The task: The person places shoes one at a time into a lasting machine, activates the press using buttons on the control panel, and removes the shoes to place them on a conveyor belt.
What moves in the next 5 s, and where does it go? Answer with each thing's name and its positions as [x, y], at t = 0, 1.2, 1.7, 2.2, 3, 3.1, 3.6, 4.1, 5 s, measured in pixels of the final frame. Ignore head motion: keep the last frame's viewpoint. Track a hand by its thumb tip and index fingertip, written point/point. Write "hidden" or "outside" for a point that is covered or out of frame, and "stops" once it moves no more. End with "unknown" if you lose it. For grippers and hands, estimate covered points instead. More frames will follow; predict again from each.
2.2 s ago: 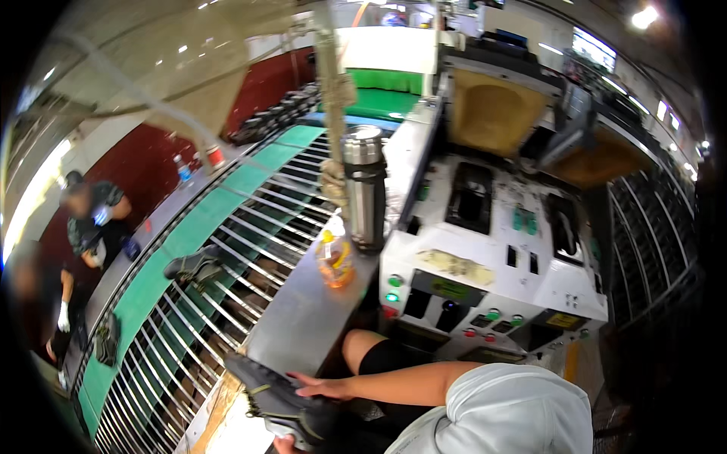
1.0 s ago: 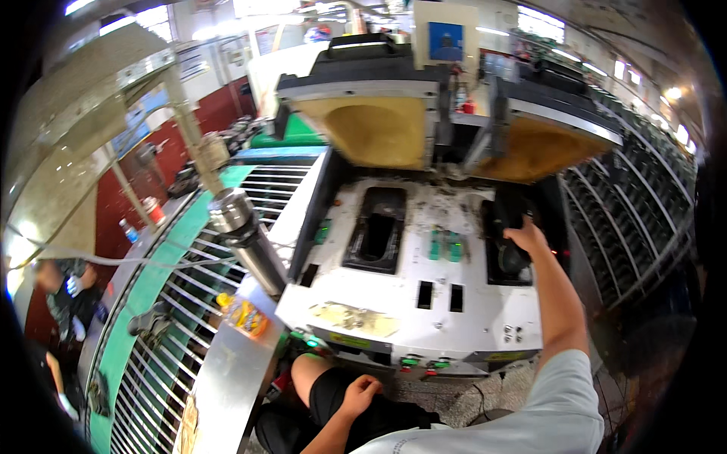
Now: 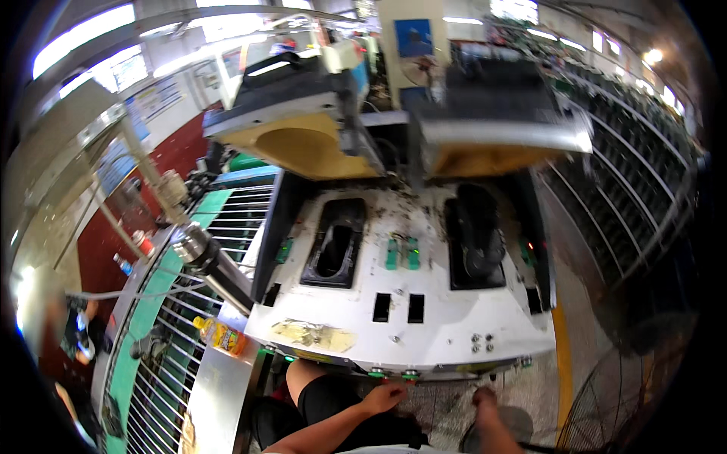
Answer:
right hand: [475, 393]/[477, 397] [409, 413]/[415, 411] [410, 412]/[414, 408] [409, 413]/[412, 410] [395, 346]/[398, 347] [395, 348]/[398, 348] [392, 345]/[395, 344] [400, 342]/[402, 344] [413, 334]/[415, 335]

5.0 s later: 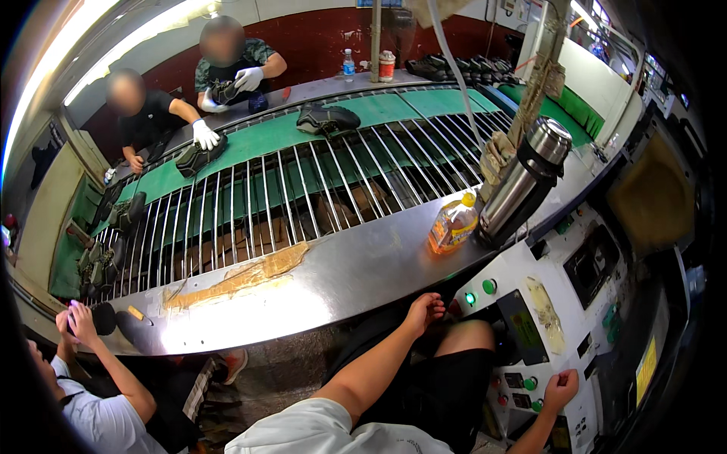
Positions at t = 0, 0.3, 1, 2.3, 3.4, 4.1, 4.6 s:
black safety shoe with yellow laces: [328, 119] [328, 119] [328, 119] [328, 119] [397, 225] [469, 379] [602, 306]
left hand: [432, 295]/[437, 296] [437, 293]/[442, 292] [443, 293]/[447, 294] [364, 129]/[368, 112] [389, 203]/[360, 184] [458, 314]/[464, 310] [423, 328]/[423, 329]
right hand: [560, 378]/[562, 380] [564, 373]/[567, 374] [566, 366]/[566, 370] [404, 280]/[407, 276] [431, 263]/[421, 261] [494, 385]/[467, 361] [598, 329]/[604, 312]

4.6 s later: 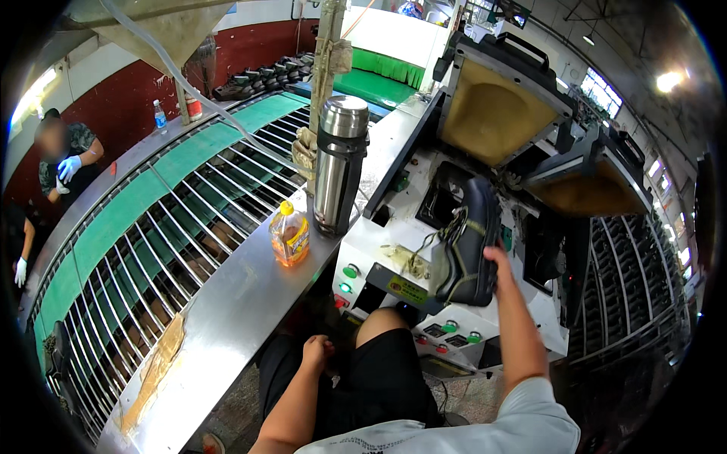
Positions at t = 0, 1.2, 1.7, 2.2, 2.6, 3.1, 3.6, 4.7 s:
black safety shoe with yellow laces: [545, 250] [545, 250] [545, 250] [545, 247] [569, 232] [562, 288] [319, 325] [244, 278]
black safety shoe with yellow laces: [466, 244] [465, 178] [535, 198] [535, 198] hidden hidden hidden hidden
orange drink bottle with yellow cap: [290, 236] [290, 236] [290, 236] [290, 236] [290, 236] [290, 236] [290, 236] [307, 235]
left hand: [325, 336]/[326, 337] [327, 330]/[333, 329] [335, 294]/[322, 281] [329, 346]/[326, 341] [338, 341]/[334, 338] [367, 333]/[368, 332] [299, 353]/[291, 321] [267, 283]/[247, 272]
right hand: [486, 253]/[484, 234] [446, 196]/[463, 191] [519, 283]/[529, 271] [544, 243]/[563, 242] [551, 256]/[572, 256] [533, 294]/[550, 289] [365, 337]/[353, 321] [305, 210]/[314, 198]

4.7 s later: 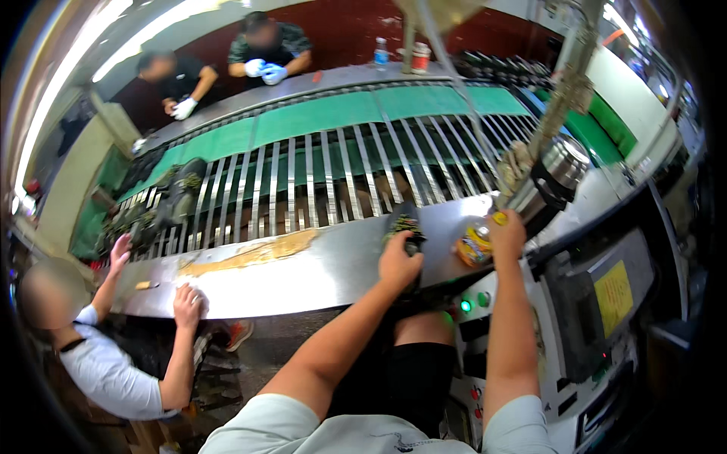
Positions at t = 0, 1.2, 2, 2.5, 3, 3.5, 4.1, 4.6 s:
black safety shoe with yellow laces: [403, 236] [442, 230] [446, 239] stops
black safety shoe with yellow laces: [186, 191] [186, 191] [193, 187] [193, 197] [199, 190] [199, 192] [213, 220] [392, 351]
left hand: [419, 254]/[410, 234] [479, 250]/[458, 224] [210, 211]/[185, 200] [186, 214]/[183, 209] [219, 217]/[191, 201] [209, 210]/[195, 203] [197, 226]/[201, 227] [346, 354]/[355, 345]
right hand: [491, 218]/[504, 213] [377, 344]/[389, 333] [332, 295]/[335, 292] [326, 296]/[330, 294] [330, 293]/[334, 292] [325, 298]/[331, 298] [321, 294]/[328, 293] [385, 364]/[419, 328]

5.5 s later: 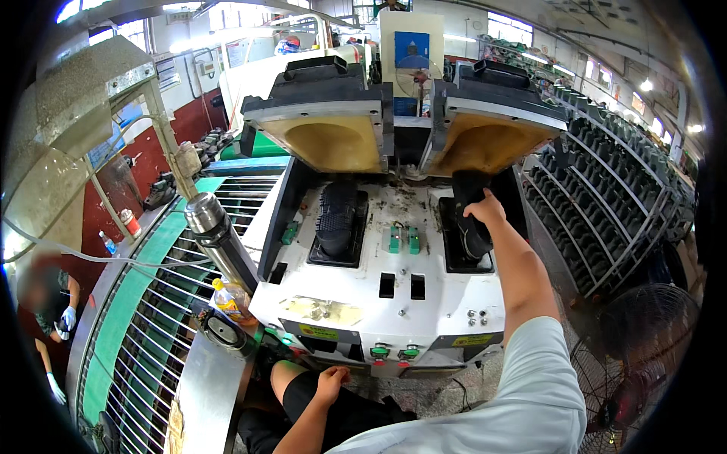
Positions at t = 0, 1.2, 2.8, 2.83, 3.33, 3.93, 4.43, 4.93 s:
black safety shoe with yellow laces: [336, 218] [336, 218] [269, 335] [249, 365] [195, 366] [201, 353] stops
black safety shoe with yellow laces: [473, 213] [471, 233] stops
left hand: [342, 371]/[348, 372] [253, 398]/[253, 398] [224, 392]/[240, 373] [224, 396]/[238, 376] [191, 366]/[194, 366] [181, 402]/[187, 400] [131, 434]/[121, 431] [115, 437]/[97, 426]
right hand: [469, 216]/[486, 191] [390, 365]/[396, 365] [287, 349]/[281, 333] [274, 363]/[269, 346] [320, 401]/[314, 391] [243, 423]/[239, 419] [220, 424]/[222, 422] [220, 429]/[222, 428]

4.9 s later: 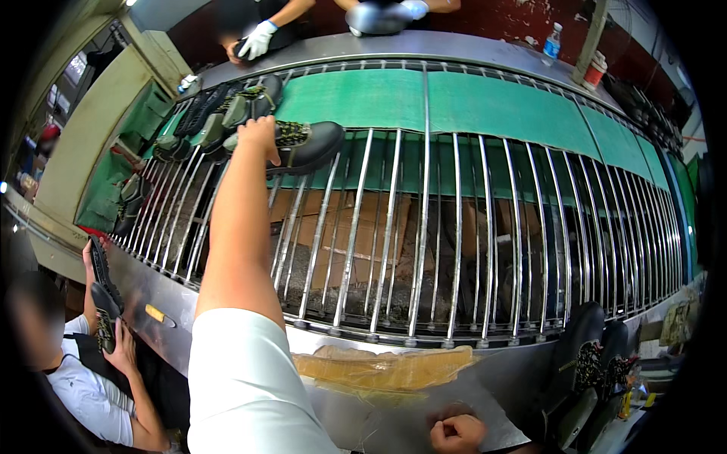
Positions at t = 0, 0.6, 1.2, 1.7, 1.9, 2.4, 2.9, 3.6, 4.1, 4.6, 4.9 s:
black safety shoe with yellow laces: [574, 375] [574, 375] [574, 375] [574, 375] [576, 373] [561, 365] [559, 377] [562, 386] stops
black safety shoe with yellow laces: [291, 148] [285, 176] outside hidden hidden hidden hidden hidden hidden hidden hidden
left hand: [276, 162]/[269, 122] [262, 196]/[255, 171] outside/[271, 416] outside [565, 418]/[578, 399] [566, 382]/[574, 359] [552, 405]/[552, 376] [575, 442]/[576, 442] [532, 442]/[535, 442] outside unknown
right hand: [440, 421]/[444, 425] [427, 409]/[436, 413] outside/[436, 442] unknown

